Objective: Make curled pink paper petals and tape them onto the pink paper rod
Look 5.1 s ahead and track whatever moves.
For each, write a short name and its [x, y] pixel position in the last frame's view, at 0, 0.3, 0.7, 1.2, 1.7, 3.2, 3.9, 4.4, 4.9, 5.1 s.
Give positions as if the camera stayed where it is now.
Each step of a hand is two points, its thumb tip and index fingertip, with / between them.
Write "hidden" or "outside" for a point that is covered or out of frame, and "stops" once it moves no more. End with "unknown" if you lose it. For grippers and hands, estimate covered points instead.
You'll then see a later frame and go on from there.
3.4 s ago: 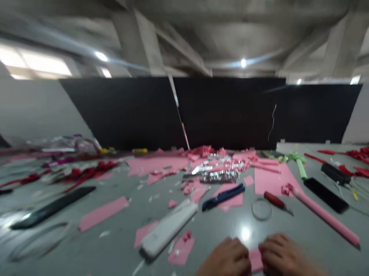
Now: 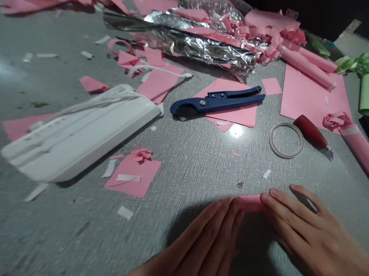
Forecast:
small folded pink paper strip: [249, 203] [251, 205] [258, 212] [278, 231] [254, 228] [273, 235] [292, 251] [292, 251] [281, 224] [274, 210]
thin tape roll: [287, 140] [287, 140] [287, 140] [287, 140] [287, 140] [287, 140] [292, 159] [302, 185] [312, 163] [318, 177]
right hand: [284, 229]/[262, 217] [282, 226]/[258, 208] [280, 223]/[259, 205] [293, 218]/[278, 198] [253, 230]/[244, 198] [280, 208]/[266, 201] [298, 172]/[288, 172] [311, 216]/[304, 214] [304, 177]/[297, 177] [299, 189]/[294, 182]

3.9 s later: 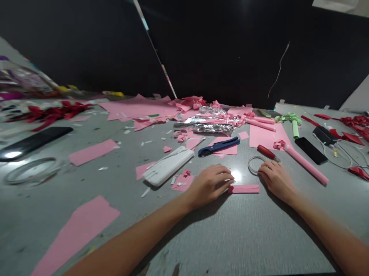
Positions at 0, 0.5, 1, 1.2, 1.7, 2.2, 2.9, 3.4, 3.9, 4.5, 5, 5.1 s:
small folded pink paper strip: [244, 189] [244, 189] [248, 189] [247, 188] [246, 186] [246, 193] [248, 185] [249, 180] [251, 181] [249, 180] [251, 178] [253, 179]
left hand: [231, 180]/[234, 182] [251, 179]/[250, 178] [242, 188]/[241, 189] [241, 192]/[238, 194] [240, 185]/[242, 187] [244, 193]/[242, 194] [240, 183]/[240, 188] [238, 180]/[239, 184] [242, 180]/[243, 183] [242, 181]/[244, 181] [244, 179]/[243, 183] [245, 179]/[243, 183]
right hand: [261, 171]/[258, 174] [259, 181]/[258, 183] [262, 172]/[261, 173] [259, 177]/[256, 175] [252, 185]/[249, 187] [254, 191]/[250, 195] [255, 188]/[252, 192] [258, 184]/[254, 187] [256, 184]/[252, 183] [256, 183]/[251, 183] [258, 180]/[253, 177] [258, 184]/[252, 177]

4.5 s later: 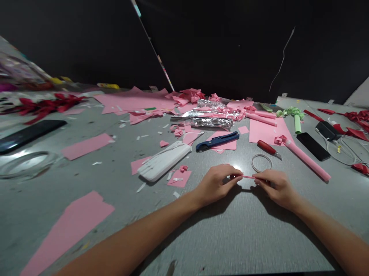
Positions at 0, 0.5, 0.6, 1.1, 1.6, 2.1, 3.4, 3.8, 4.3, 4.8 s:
small folded pink paper strip: [248, 176] [251, 174] [252, 176] [248, 189] [246, 184] [245, 192] [250, 188] [250, 202] [249, 200] [252, 194]
left hand: [241, 177]/[243, 177] [243, 176]/[242, 179] [244, 176]/[242, 180] [246, 179]/[241, 170] [247, 181]/[243, 173] [248, 184]/[244, 183] [250, 188]/[253, 189] [251, 205]/[251, 205] [244, 209]/[244, 217] [242, 189]/[245, 194]
right hand: [256, 180]/[250, 179] [257, 177]/[253, 173] [257, 181]/[251, 173] [252, 200]/[248, 201] [248, 197]/[246, 198] [248, 200]/[241, 202] [254, 192]/[255, 191] [251, 204]/[253, 203] [254, 207]/[254, 212] [268, 197]/[265, 197]

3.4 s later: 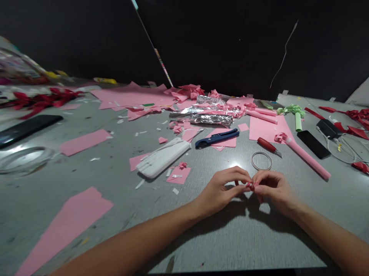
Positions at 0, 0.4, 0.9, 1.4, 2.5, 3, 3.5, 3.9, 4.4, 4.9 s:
small folded pink paper strip: [250, 186] [250, 200] [248, 198] [252, 191] [250, 192] [251, 198] [253, 200] [251, 195] [250, 199] [254, 200]
left hand: [250, 186]/[253, 187] [250, 203]/[251, 203] [244, 207]/[244, 214] [241, 187]/[244, 192] [246, 185]/[245, 194] [253, 190]/[250, 197] [254, 191]/[249, 200] [250, 184]/[247, 194] [250, 188]/[245, 199] [248, 188]/[247, 201]
right hand: [254, 190]/[254, 189] [251, 201]/[253, 201] [254, 205]/[253, 209] [268, 195]/[265, 195] [259, 191]/[256, 195] [252, 195]/[252, 201] [255, 194]/[254, 200] [259, 186]/[257, 192] [258, 185]/[253, 195] [264, 181]/[259, 193]

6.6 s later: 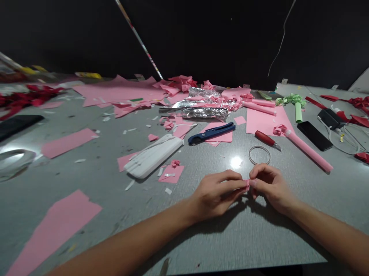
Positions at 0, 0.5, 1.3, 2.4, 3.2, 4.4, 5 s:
small folded pink paper strip: [248, 185] [247, 184] [249, 185] [245, 182] [246, 181] [244, 181] [247, 175]
left hand: [242, 190]/[250, 188] [241, 190]/[250, 187] [240, 186]/[250, 184] [243, 177]/[244, 183] [243, 183]/[245, 180] [243, 183]/[244, 181] [243, 178]/[246, 176]
right hand: [247, 182]/[251, 181] [245, 183]/[250, 184] [246, 185]/[255, 179] [244, 184]/[246, 187] [245, 185]/[246, 183] [248, 185]/[243, 182] [251, 177]/[249, 174]

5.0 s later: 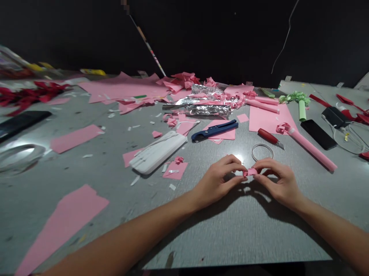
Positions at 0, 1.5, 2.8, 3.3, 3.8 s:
small folded pink paper strip: [250, 172] [243, 178] hidden hidden [246, 182]
thin tape roll: [262, 153] [262, 153] hidden hidden [246, 168]
left hand: [246, 175]/[249, 174] [238, 160]/[236, 170] unknown
right hand: [255, 175]/[252, 172] [262, 192]/[250, 192] unknown

